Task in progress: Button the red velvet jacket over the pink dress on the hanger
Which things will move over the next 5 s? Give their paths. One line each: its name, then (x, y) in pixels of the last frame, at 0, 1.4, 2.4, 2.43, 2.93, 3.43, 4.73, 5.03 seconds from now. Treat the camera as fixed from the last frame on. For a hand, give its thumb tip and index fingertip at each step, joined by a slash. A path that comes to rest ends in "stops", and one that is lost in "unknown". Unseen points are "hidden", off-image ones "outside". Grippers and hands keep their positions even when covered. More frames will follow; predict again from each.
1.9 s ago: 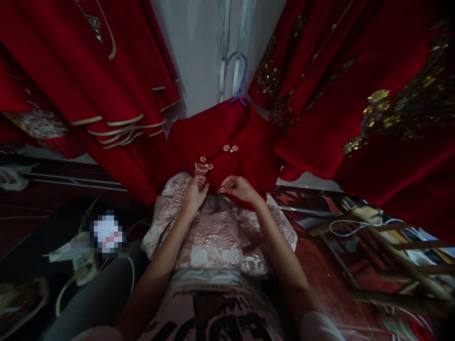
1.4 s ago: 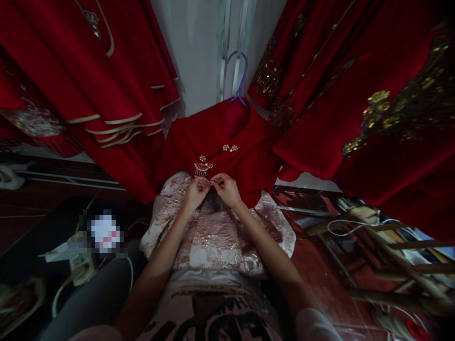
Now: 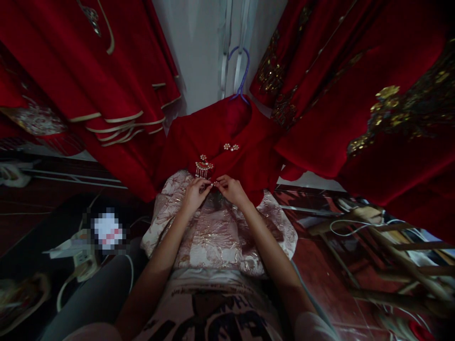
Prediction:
red velvet jacket: (220, 149) (222, 149) (224, 156) (225, 156) (224, 149) (229, 119) (205, 153) (205, 153)
pink brocade dress: (219, 231) (219, 231) (219, 231) (219, 231) (219, 231) (219, 231) (221, 207) (219, 218)
left hand: (210, 186)/(211, 184) (208, 163)/(209, 162) (233, 151)/(234, 150) (233, 151)/(234, 151) (220, 145)/(217, 147) (204, 119)/(201, 121) (172, 127)/(174, 128) (196, 150)/(197, 151)
right hand: (217, 185)/(216, 182) (221, 197)/(219, 191) (231, 201)/(228, 195) (231, 199)/(228, 193) (223, 130)/(241, 127) (265, 123)/(269, 130) (300, 131)/(296, 137) (267, 159)/(267, 165)

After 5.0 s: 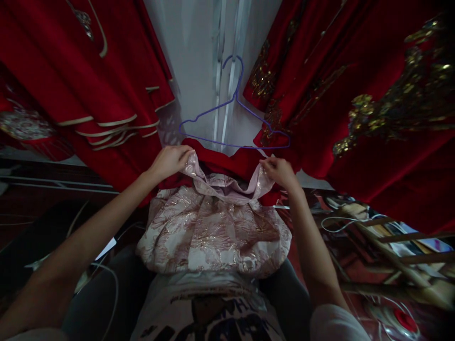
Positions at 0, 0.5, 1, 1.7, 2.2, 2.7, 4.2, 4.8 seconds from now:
red velvet jacket: (222, 161) (222, 161) (222, 161) (222, 161) (222, 161) (222, 161) (211, 155) (212, 143)
left hand: (192, 154)/(193, 154) (227, 165)/(227, 167) (226, 167)/(226, 169) (192, 136)/(195, 140) (165, 136)/(168, 137) (164, 134)/(165, 138) (170, 129)/(171, 134) (221, 118)/(218, 122)
right hand: (261, 161)/(261, 167) (285, 147)/(283, 152) (296, 144)/(294, 148) (272, 124)/(270, 126) (273, 124)/(271, 125) (274, 124)/(271, 126) (272, 124)/(271, 128) (270, 121)/(269, 132)

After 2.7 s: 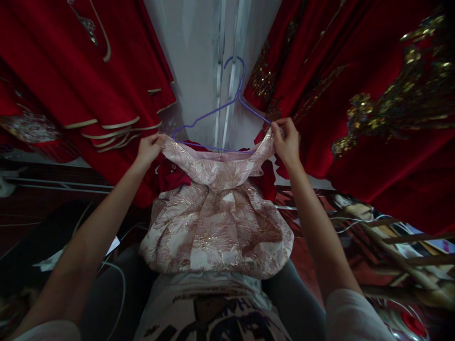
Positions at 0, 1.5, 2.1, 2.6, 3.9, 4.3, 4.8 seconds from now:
red velvet jacket: (203, 150) (213, 156) (213, 143) (212, 141) (220, 140) stops
pink brocade dress: (218, 212) (222, 216) (220, 220) (216, 240) stops
left hand: (166, 135)/(167, 139) (172, 130)/(173, 135) (222, 119)/(219, 123) (208, 129)/(207, 130) (221, 154)/(222, 151) (217, 165)/(217, 155) (219, 162)/(214, 159)
right hand: (274, 124)/(272, 126) (273, 124)/(271, 128) (271, 121)/(270, 132) (245, 124)/(247, 133) (234, 146)/(239, 144) (224, 162)/(227, 154) (226, 162)/(223, 154)

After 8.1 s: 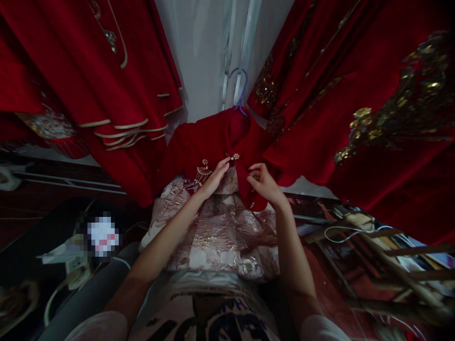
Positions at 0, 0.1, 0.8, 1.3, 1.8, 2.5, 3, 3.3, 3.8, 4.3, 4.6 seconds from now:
left hand: (227, 165)/(232, 158) (228, 166)/(232, 159) (222, 179)/(224, 181) (217, 177)/(213, 172) (207, 168)/(205, 164) (209, 169)/(206, 165) (208, 170)/(207, 166) (207, 169)/(207, 166) (207, 170)/(208, 167) (189, 167)/(188, 163) (199, 184)/(202, 181)
right hand: (246, 177)/(251, 170) (253, 180)/(257, 172) (227, 185)/(230, 179) (224, 189)/(228, 182) (217, 169)/(217, 163) (213, 164)/(213, 159) (213, 165)/(212, 159) (212, 166)/(212, 161) (212, 167)/(209, 166) (212, 181)/(215, 169) (224, 190)/(224, 191)

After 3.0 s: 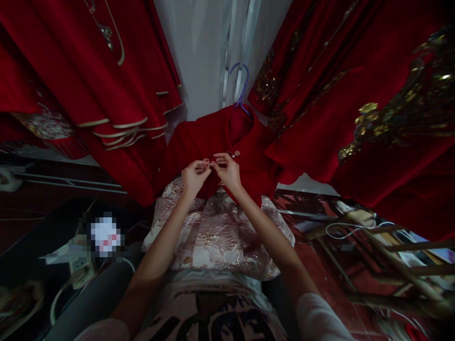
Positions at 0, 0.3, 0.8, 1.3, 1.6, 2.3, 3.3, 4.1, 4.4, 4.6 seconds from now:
left hand: (210, 168)/(209, 165) (209, 168)/(209, 165) (209, 169)/(209, 165) (190, 166)/(190, 162) (201, 183)/(203, 180) (207, 191)/(206, 187) (211, 195)/(209, 191) (212, 192)/(211, 190) (200, 187)/(201, 181) (207, 190)/(208, 186)
right hand: (214, 164)/(214, 157) (213, 165)/(214, 159) (213, 165)/(211, 164) (214, 180)/(216, 168) (226, 189)/(225, 189) (223, 197)/(224, 194) (215, 190)/(215, 189) (216, 189)/(216, 189) (224, 183)/(221, 182) (229, 177)/(227, 177)

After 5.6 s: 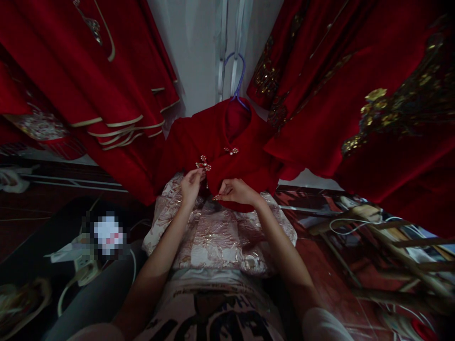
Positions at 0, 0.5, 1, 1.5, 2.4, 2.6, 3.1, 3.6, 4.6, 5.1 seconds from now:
red velvet jacket: (222, 151) (222, 150) (222, 150) (222, 151) (223, 153) (223, 155) (227, 128) (227, 128) (211, 151) (211, 151)
pink brocade dress: (219, 234) (219, 234) (219, 234) (219, 234) (219, 234) (219, 234) (219, 234) (219, 234) (222, 215) (221, 220)
left hand: (202, 171)/(202, 171) (207, 165)/(207, 164) (228, 157)/(232, 149) (232, 152)/(235, 150) (235, 147)/(233, 145) (232, 143)/(231, 139) (212, 132)/(202, 123) (203, 125)/(190, 124) (182, 134)/(176, 128) (194, 186)/(192, 159)
right hand: (218, 199)/(221, 195) (221, 199)/(225, 195) (230, 201)/(228, 192) (229, 198)/(229, 191) (230, 177)/(231, 164) (233, 138)/(232, 128) (250, 134)/(264, 130) (271, 121)/(272, 135) (292, 139)/(289, 141) (271, 157)/(268, 158)

